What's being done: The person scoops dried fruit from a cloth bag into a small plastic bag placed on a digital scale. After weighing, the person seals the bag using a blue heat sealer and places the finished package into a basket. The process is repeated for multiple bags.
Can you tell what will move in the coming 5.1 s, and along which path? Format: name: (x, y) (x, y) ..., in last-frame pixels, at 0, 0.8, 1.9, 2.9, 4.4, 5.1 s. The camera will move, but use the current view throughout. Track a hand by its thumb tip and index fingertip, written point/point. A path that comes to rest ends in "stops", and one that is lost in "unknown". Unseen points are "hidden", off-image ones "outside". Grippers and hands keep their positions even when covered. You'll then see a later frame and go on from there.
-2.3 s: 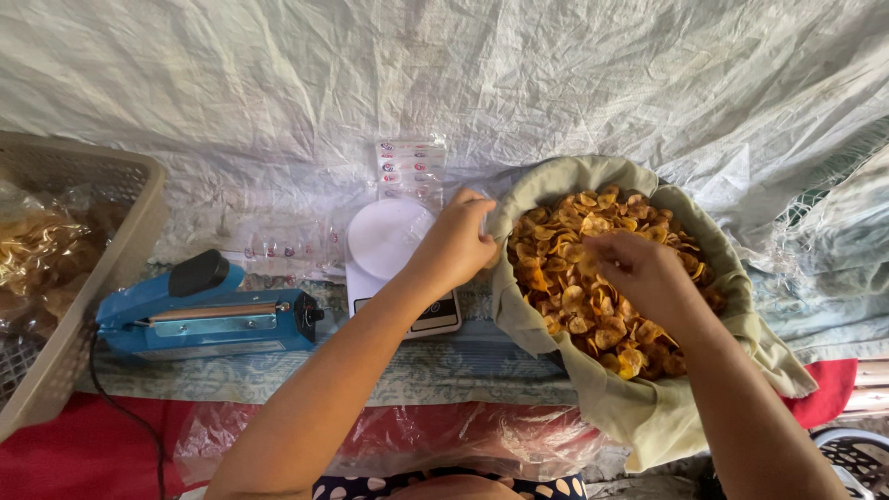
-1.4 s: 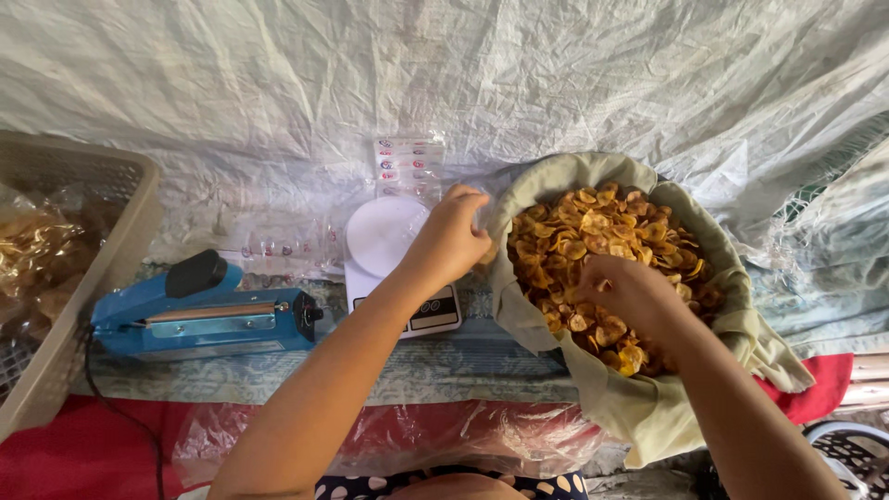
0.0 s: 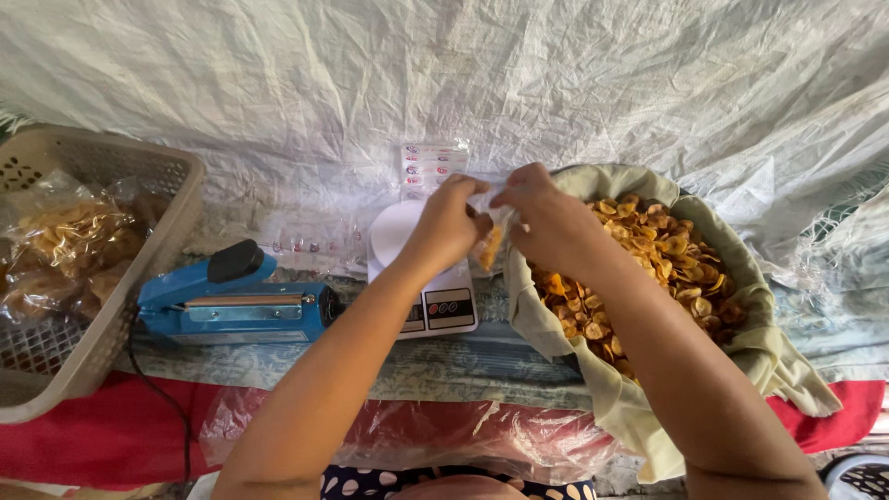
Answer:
small clear plastic bag of chips: (488, 239) (517, 230) (527, 242) (532, 230) (462, 204) (498, 234)
dried banana chip: hidden hidden hidden hidden (610, 245) (577, 206)
left hand: (484, 221)/(485, 188) (507, 195)/(509, 192) (539, 214)/(537, 210) (541, 216)/(540, 210) (455, 185)/(463, 171) (490, 209)/(495, 199)
right hand: (517, 229)/(497, 208) (557, 222)/(543, 210) (574, 210)/(566, 204) (587, 207)/(575, 188) (588, 253)/(581, 240) (594, 207)/(589, 196)

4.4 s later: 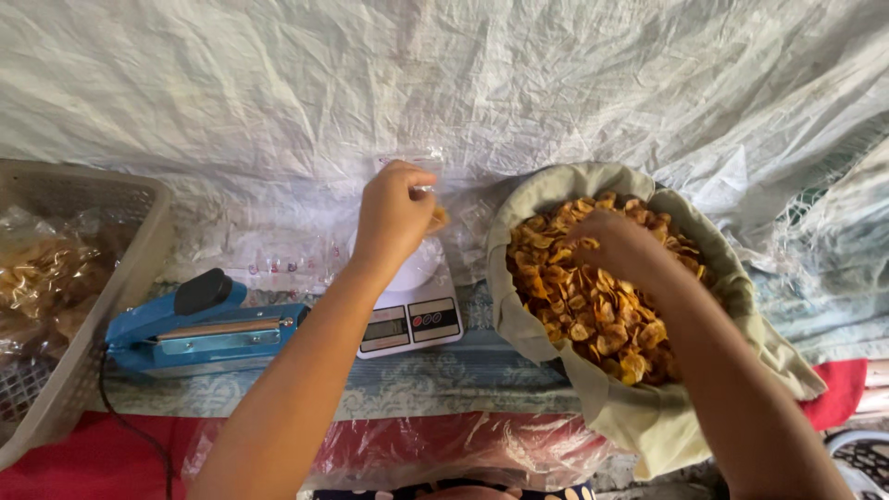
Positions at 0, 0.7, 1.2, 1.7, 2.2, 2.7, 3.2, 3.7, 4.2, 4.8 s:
small clear plastic bag of chips: (435, 212) (473, 240) (456, 232) (458, 233) (460, 233) (469, 237) (486, 244) (467, 231) (474, 235) (477, 241)
dried banana chip: (586, 243) (549, 207) hidden hidden hidden hidden hidden hidden hidden hidden
left hand: (426, 194)/(433, 180) (463, 216)/(468, 205) (446, 214)/(453, 199) (451, 217)/(458, 201) (451, 218)/(459, 201) (457, 219)/(466, 203) (480, 222)/(486, 207) (463, 218)/(466, 198) (468, 222)/(472, 204) (472, 227)/(473, 210)
right hand: (566, 253)/(558, 239) (565, 208)/(560, 197) (574, 242)/(585, 254) (579, 245)/(578, 220) (619, 225)/(613, 214) (601, 259)/(598, 237) (554, 207)/(543, 192) (596, 253)/(591, 247) (590, 277)/(593, 260) (533, 193)/(523, 183)

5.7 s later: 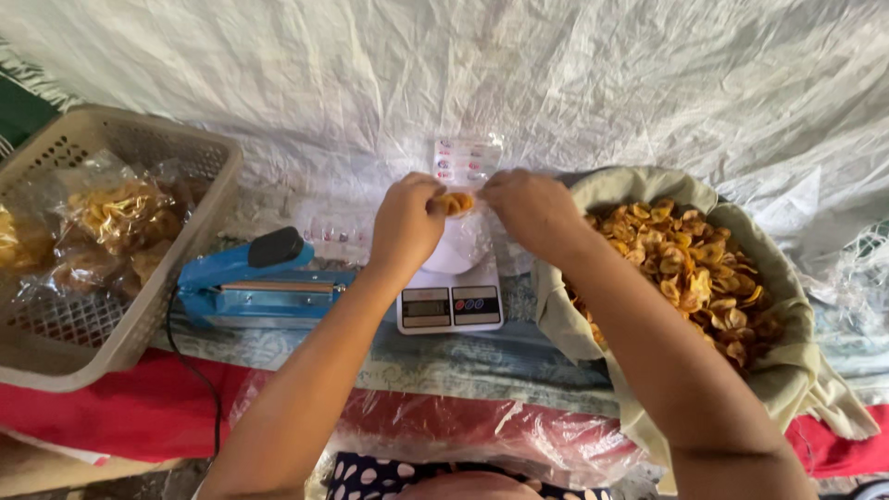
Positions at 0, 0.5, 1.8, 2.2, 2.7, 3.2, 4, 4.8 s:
small clear plastic bag of chips: (457, 204) (462, 228) (466, 228) (481, 240) (480, 258) (508, 186) (458, 194) (471, 186)
left hand: (435, 205)/(443, 197) (448, 246)/(458, 236) (434, 240)/(434, 230) (449, 234)/(444, 228) (463, 239)/(450, 229) (473, 144)/(464, 139) (437, 158)/(461, 159) (437, 170)/(435, 158)
right hand: (506, 213)/(485, 203) (513, 239)/(493, 238) (499, 255)/(496, 247) (507, 231)/(520, 230) (516, 238)/(527, 233) (544, 137)/(552, 96) (486, 167)/(481, 161) (510, 162)/(505, 163)

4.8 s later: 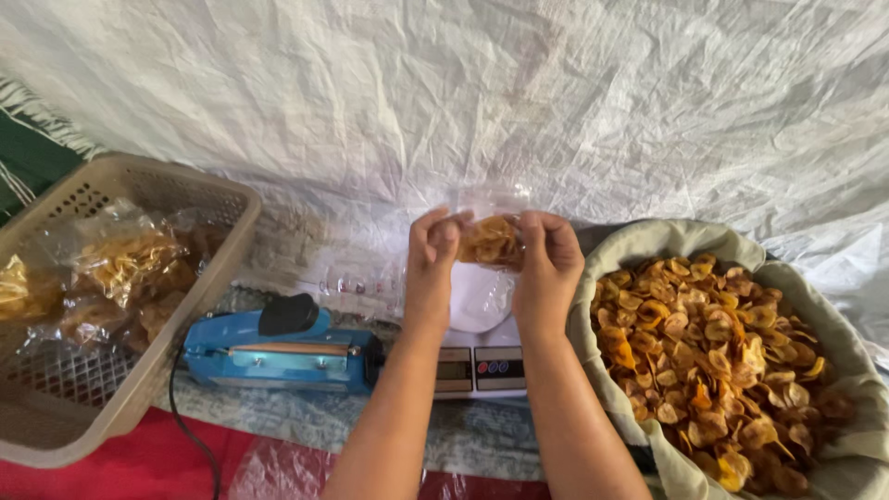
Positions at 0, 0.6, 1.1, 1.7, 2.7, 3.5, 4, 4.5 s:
small clear plastic bag of chips: (488, 244) (453, 242) (444, 242) (445, 246) (468, 251) (449, 254) (474, 247) (443, 257)
left hand: (452, 229)/(450, 214) (421, 215)/(438, 220) (403, 215)/(426, 216) (408, 219)/(425, 224) (441, 223)/(448, 218) (418, 217)/(425, 217) (399, 228)/(403, 217) (423, 235)/(431, 240)
right hand: (529, 221)/(524, 222) (494, 224)/(483, 220) (479, 234)/(476, 236) (474, 238)/(473, 230) (506, 223)/(497, 221) (479, 229)/(466, 218) (490, 211)/(479, 206) (478, 229)/(468, 208)

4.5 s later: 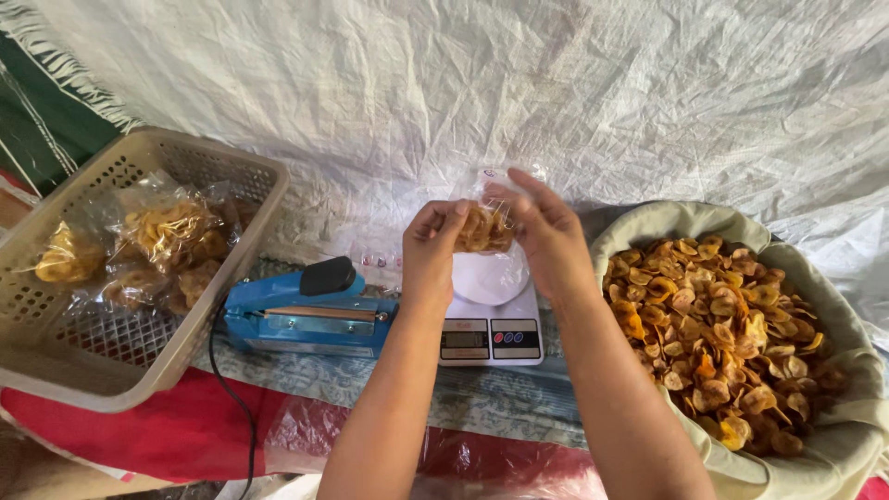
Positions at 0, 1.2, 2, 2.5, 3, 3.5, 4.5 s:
small clear plastic bag of chips: (482, 229) (458, 226) (357, 268) (357, 254) (358, 252) (353, 251) (331, 310)
blue heat sealer: (311, 314) (311, 314) (311, 314) (311, 314) (311, 314) (311, 314) (297, 300)
left hand: (463, 206)/(470, 213) (436, 267)/(420, 244) (303, 328)/(299, 311) (326, 327)/(306, 311) (306, 320)/(282, 306) (326, 323)/(280, 305) (329, 323)/(270, 305)
right hand: (518, 202)/(508, 182) (472, 198)/(456, 192) (341, 332)/(306, 320) (326, 330)/(298, 290) (321, 345)/(289, 298) (322, 328)/(294, 294) (330, 303)/(304, 279)

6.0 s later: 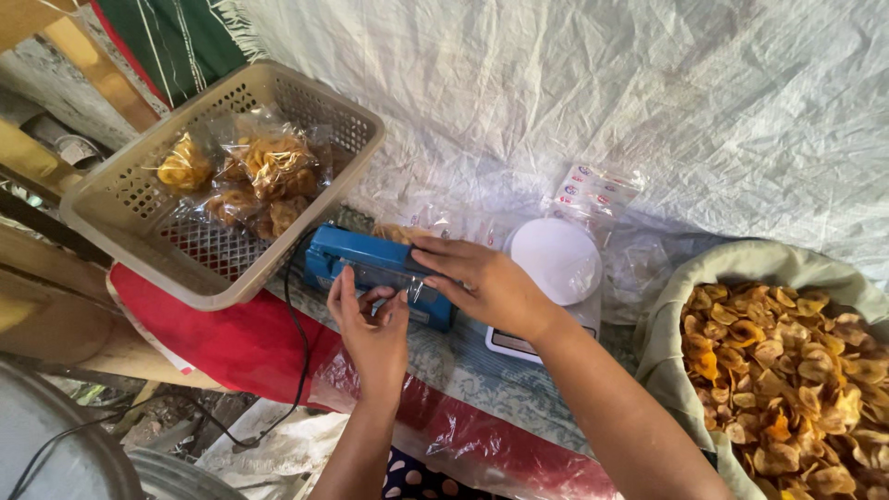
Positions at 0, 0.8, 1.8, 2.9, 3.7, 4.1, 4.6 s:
left hand: (404, 298)/(352, 265) (398, 295)/(372, 277) (384, 281)/(392, 291) (392, 282)/(400, 293) (395, 285)/(403, 292) stops

